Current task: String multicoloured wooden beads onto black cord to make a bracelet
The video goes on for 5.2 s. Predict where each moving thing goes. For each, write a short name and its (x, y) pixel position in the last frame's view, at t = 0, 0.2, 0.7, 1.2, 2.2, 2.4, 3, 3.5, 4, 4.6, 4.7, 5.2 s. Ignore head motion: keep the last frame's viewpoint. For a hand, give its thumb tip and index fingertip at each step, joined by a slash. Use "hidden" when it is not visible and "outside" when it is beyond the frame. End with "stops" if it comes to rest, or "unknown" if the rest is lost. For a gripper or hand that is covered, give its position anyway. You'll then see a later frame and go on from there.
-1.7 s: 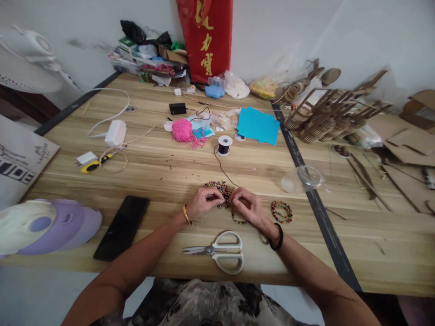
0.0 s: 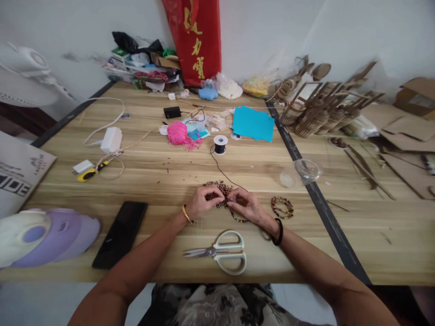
left hand: (225, 200)/(223, 201) (225, 200)/(223, 202) (226, 200)/(224, 202) (226, 199)/(223, 201) (225, 199)/(223, 201) (225, 200)/(222, 202) (224, 201)/(223, 203) (221, 201)/(220, 203) (220, 208)/(220, 208) (220, 206)/(220, 206) (220, 207)/(220, 207) (222, 201)/(222, 202)
right hand: (227, 205)/(228, 202) (228, 203)/(227, 202) (228, 203)/(227, 203) (227, 200)/(226, 201) (228, 201)/(226, 201) (228, 201)/(226, 203) (228, 202)/(227, 204) (230, 197)/(229, 200) stops

